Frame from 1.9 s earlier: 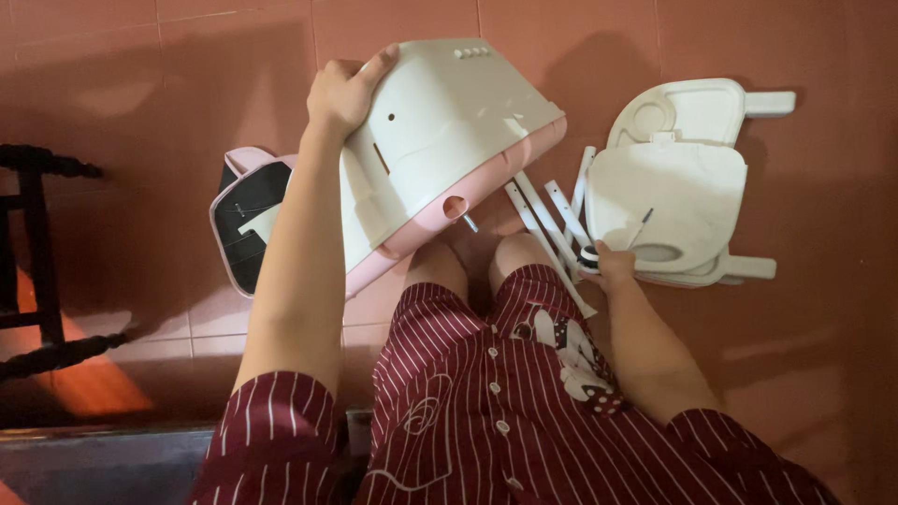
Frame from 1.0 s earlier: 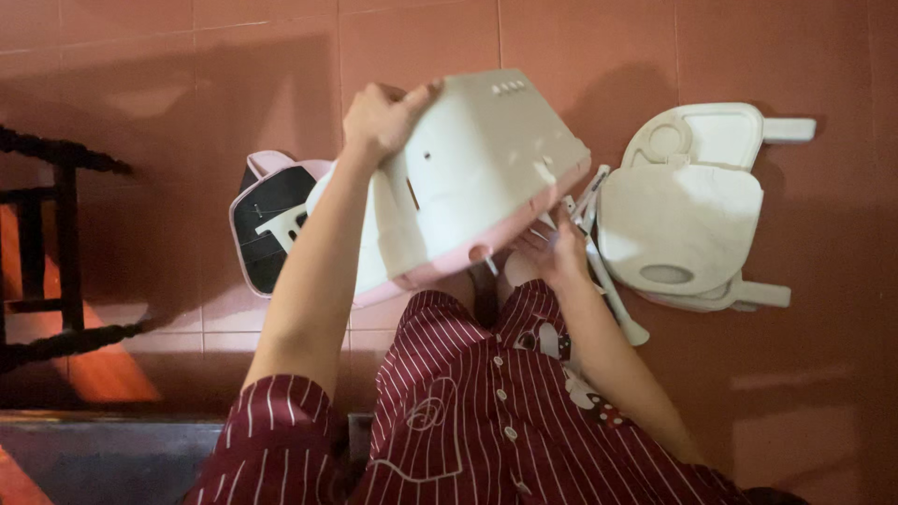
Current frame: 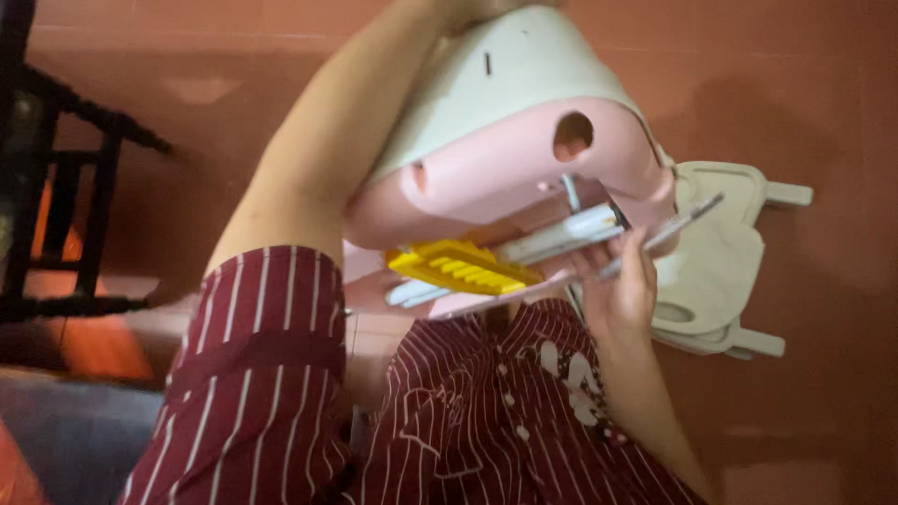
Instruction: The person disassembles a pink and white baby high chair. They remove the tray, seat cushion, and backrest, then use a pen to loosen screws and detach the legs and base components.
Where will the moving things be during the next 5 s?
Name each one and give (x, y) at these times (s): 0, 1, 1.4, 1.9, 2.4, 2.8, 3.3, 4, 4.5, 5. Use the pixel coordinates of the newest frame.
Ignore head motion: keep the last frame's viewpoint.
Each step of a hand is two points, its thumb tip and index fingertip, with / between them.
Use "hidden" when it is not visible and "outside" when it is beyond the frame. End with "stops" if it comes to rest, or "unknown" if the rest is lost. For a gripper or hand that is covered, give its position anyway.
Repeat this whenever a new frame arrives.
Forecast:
pink and white chair seat: (512, 175) (527, 218) (532, 221) (508, 209) (512, 203) (511, 205) (514, 200) (515, 203) stops
pen: (666, 231) (748, 243) (748, 159) (632, 148) (526, 132) (576, 149) (576, 139) (519, 135) (583, 142) (598, 247)
yellow ribbed cover: (463, 267) (463, 267) (463, 267) (463, 267) (516, 221) (518, 216) (517, 216) (513, 222) (520, 219) (524, 349)
left hand: (521, 60)/(497, 57) (486, 111)/(487, 46) (454, 181)/(482, 74) (463, 156)/(464, 84) (463, 151)/(466, 73) (460, 151)/(461, 72) (468, 156)/(462, 72) (475, 155)/(468, 72) (470, 151)/(465, 70) (459, 148)/(462, 78)
right hand: (640, 239)/(610, 224) (650, 251)/(736, 233) (657, 200)/(718, 183) (622, 167)/(613, 169) (521, 135)/(537, 134) (555, 163)/(555, 193) (555, 157)/(547, 160) (531, 141)/(524, 133) (555, 161)/(553, 173) (568, 264)/(549, 275)

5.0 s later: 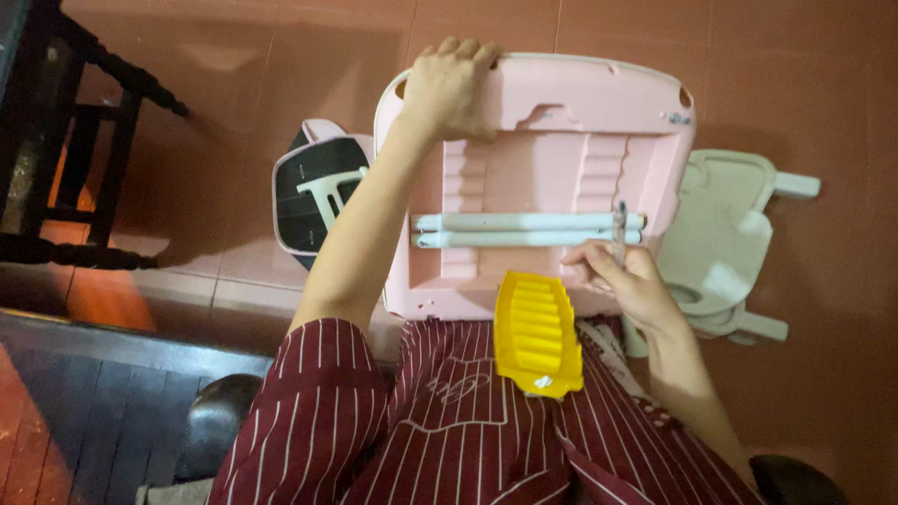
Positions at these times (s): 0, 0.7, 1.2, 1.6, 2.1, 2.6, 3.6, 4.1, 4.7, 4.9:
pink and white chair seat: (530, 189) (528, 199) (541, 206) (543, 203) (534, 195) (531, 198) (527, 198) (552, 151) (551, 62) (556, 101)
pen: (620, 236) (725, 309) (723, 277) (774, 262) (542, 217) (551, 237) (661, 272) (701, 285) (666, 167) (657, 179)
yellow ribbed cover: (537, 334) (677, 293) (692, 288) stops
pair of white tubes: (528, 230) (528, 230) (528, 230) (528, 230) (531, 231) (549, 255) (692, 282) (688, 286) (677, 279) (673, 276)
left hand: (484, 127)/(493, 55) (488, 140)/(492, 75) (488, 148)/(495, 78) (489, 147)/(497, 83) (487, 136)/(491, 74) (481, 141)/(487, 78) (471, 150)/(458, 91) (487, 132)/(482, 55) (481, 122)/(496, 91) (477, 204)/(493, 174)
right hand: (588, 251)/(568, 262) (677, 298)/(677, 299) (698, 278)/(707, 287) (745, 254)/(727, 259) (561, 257)/(556, 211) (571, 278)/(568, 246) (668, 303)/(698, 309) (684, 294)/(691, 308) (674, 148)/(652, 161) (671, 142)/(637, 167)

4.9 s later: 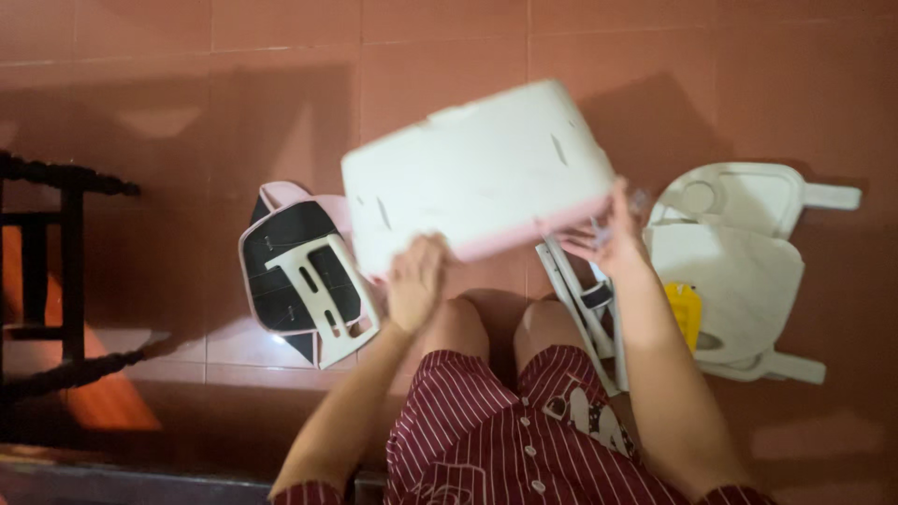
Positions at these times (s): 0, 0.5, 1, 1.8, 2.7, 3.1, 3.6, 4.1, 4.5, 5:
pink and white chair seat: (477, 175) (481, 193) (458, 137) (463, 152) stops
pen: (617, 213) (597, 199) (582, 190) (490, 328) (500, 325) (498, 269) (502, 276) (506, 282) (513, 285) (522, 288)
white leg tube: (575, 288) (575, 288) (575, 288) (575, 288) (573, 279) (517, 276) (479, 248) (526, 303) (537, 308) (540, 304)
white leg tube: (567, 302) (567, 302) (567, 302) (567, 302) (567, 302) (567, 302) (567, 302) (567, 302) (567, 302) (579, 275)
cream flared foot cap: hidden hidden hidden hidden (604, 373) (579, 426) (641, 364) (599, 311) stops
cream flared foot cap: (615, 382) (615, 382) (615, 382) (615, 382) (615, 382) (615, 382) (615, 382) (615, 382) (608, 372) (599, 359)
left hand: (429, 268)/(438, 238) (422, 318)/(464, 285) (447, 275)/(459, 236) (498, 305)/(511, 306) (516, 316)/(527, 331) (534, 269)/(539, 277) (495, 236)/(495, 253) (533, 287)/(538, 302) (550, 296)/(549, 299) (559, 310)/(555, 314)
right hand: (623, 177)/(597, 196) (600, 233)/(584, 229) (576, 180)/(565, 181) (593, 346)/(593, 335) (580, 336)/(578, 338) (552, 379)/(535, 375) (616, 350)/(641, 334) (617, 321)/(632, 319) (588, 357)/(606, 341) (592, 333)/(595, 337)

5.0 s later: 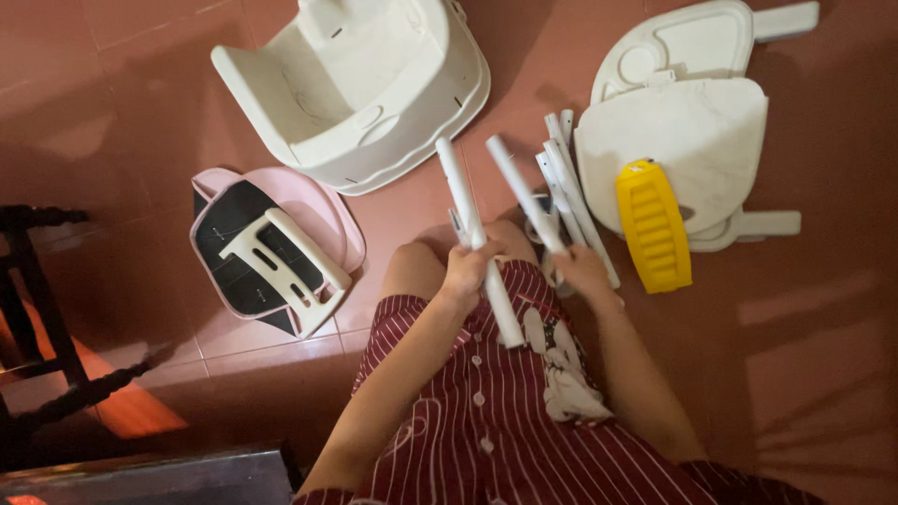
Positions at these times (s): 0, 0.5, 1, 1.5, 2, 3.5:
pen: (459, 230) (455, 216) (452, 161) (491, 209) hidden hidden
white leg tube: (478, 243) (487, 244) (474, 180) (506, 222) (516, 212) (507, 193)
white leg tube: (526, 199) (485, 207) (493, 179) (523, 217) (531, 208) (537, 165)
white leg tube: (565, 210) (565, 210) (565, 210) (565, 210) (570, 235) (543, 207)
cream flared foot cap: (565, 281) (550, 343) (596, 325) (563, 262) hidden hidden
left hand: (501, 244)/(500, 248) (510, 212)/(516, 217) (504, 177)/(499, 184) (534, 218)/(529, 221) (539, 214)/(528, 221) (562, 224)/(556, 246)
right hand: (554, 255)/(561, 258) (540, 306)/(518, 314) (591, 319)/(610, 302) (578, 251)/(596, 241) (587, 292)/(608, 288) (557, 305)/(543, 293)

